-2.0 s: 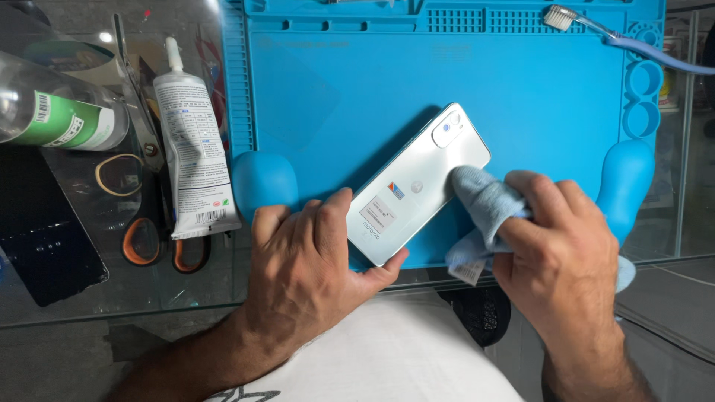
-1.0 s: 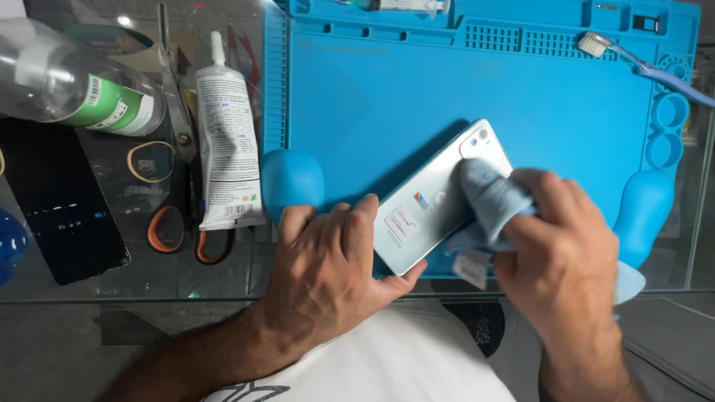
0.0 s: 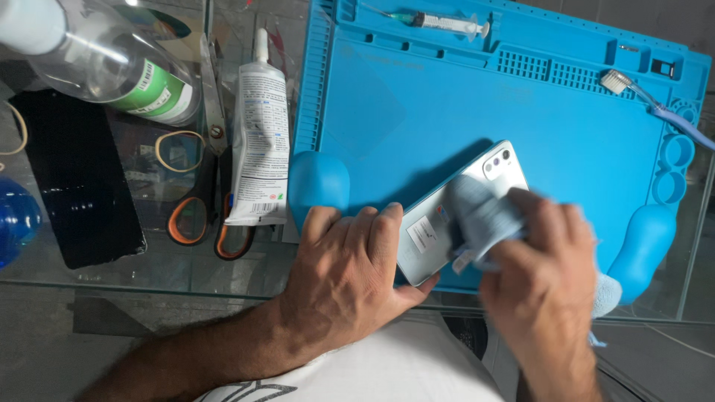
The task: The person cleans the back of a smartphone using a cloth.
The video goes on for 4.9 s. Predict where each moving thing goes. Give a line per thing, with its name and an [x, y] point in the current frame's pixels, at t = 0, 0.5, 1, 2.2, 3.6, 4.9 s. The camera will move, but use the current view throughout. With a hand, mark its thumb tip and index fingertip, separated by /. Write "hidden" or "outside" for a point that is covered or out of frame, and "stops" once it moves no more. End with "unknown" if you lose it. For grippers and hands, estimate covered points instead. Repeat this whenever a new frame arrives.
light blue microfiber cloth: [486, 221] [443, 259] [489, 238] [536, 212] [539, 193] [504, 226]
left hand: [449, 281]/[397, 219] [437, 268]/[394, 220] [440, 275]/[394, 220] [445, 272]/[402, 220] [440, 282]/[397, 218] [443, 281]/[398, 218]
right hand: [508, 273]/[490, 243] [481, 295]/[483, 266] [499, 292]/[493, 267] [532, 271]/[540, 264] [572, 225]/[530, 156] [522, 270]/[526, 260]

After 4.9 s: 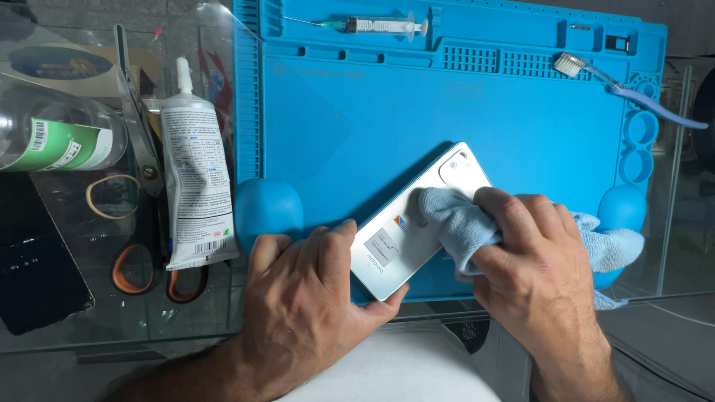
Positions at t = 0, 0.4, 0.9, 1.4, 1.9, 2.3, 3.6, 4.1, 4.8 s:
silver smartphone: [419, 220] [420, 222] [413, 229] [419, 235] [420, 235] [420, 228] [421, 236] stops
light blue microfiber cloth: [469, 229] [484, 231] [589, 331] [516, 291] [498, 259] [493, 251] [431, 260] [452, 242] [470, 271]
left hand: [411, 295]/[353, 239] [415, 298]/[352, 240] [406, 303]/[346, 249] [409, 300]/[348, 253] [412, 297]/[351, 259] [416, 294]/[351, 260] [412, 297]/[349, 269] stops
right hand: [492, 272]/[493, 263] [520, 265]/[503, 226] [557, 291]/[515, 310] [587, 315]/[610, 294] [436, 305]/[444, 256] [510, 281]/[464, 226] [473, 271]/[409, 220] [499, 218]/[448, 160] [515, 292]/[483, 212]

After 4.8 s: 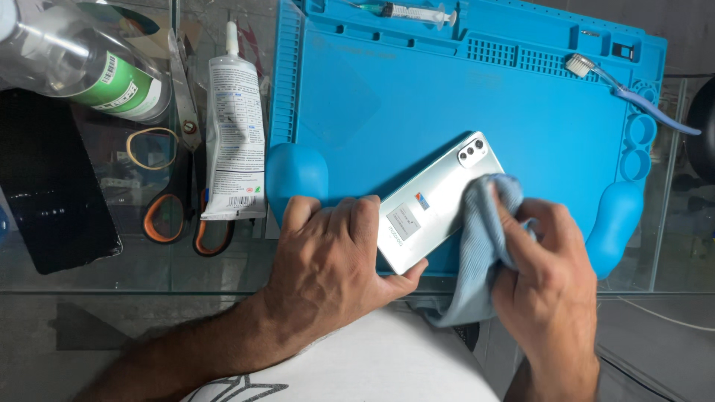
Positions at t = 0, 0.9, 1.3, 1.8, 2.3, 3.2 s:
light blue microfiber cloth: [483, 246] [436, 270] [476, 234] [487, 228] [485, 235] [447, 267]
right hand: [524, 267]/[498, 190] [494, 285]/[433, 234] [526, 256]/[493, 174] [554, 221]/[502, 150] [538, 220]/[494, 152] [494, 251]/[434, 209]

